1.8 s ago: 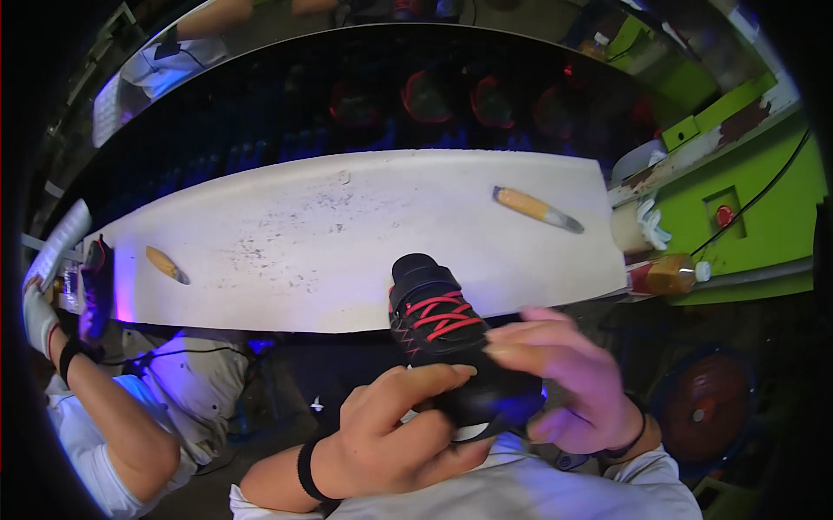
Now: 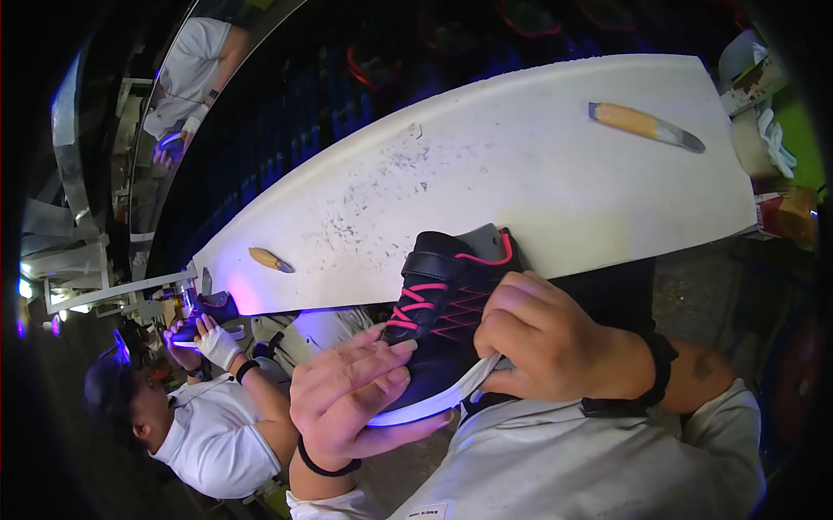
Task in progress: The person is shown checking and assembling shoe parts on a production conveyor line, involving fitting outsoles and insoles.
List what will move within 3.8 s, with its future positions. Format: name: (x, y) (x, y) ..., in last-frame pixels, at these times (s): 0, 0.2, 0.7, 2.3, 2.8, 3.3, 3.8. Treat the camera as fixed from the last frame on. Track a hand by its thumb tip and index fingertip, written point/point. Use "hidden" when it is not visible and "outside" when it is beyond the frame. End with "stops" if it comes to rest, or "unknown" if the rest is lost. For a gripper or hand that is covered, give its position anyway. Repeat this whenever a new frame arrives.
black sneaker with red laces and white sole: (442, 325) (411, 313) (505, 240) (566, 354) (492, 360) (430, 259) hidden
left hand: (443, 403)/(394, 379) (398, 396)/(365, 315) (475, 345)/(391, 206) (573, 393)/(518, 314) (464, 432)/(463, 320) (332, 284)/(336, 198) (438, 47)/(399, 49)
right hand: (482, 378)/(495, 344) (449, 355)/(454, 320) (662, 164)/(573, 110) (652, 448)/(570, 253) (545, 433)/(515, 333) (531, 307)/(511, 204) unknown

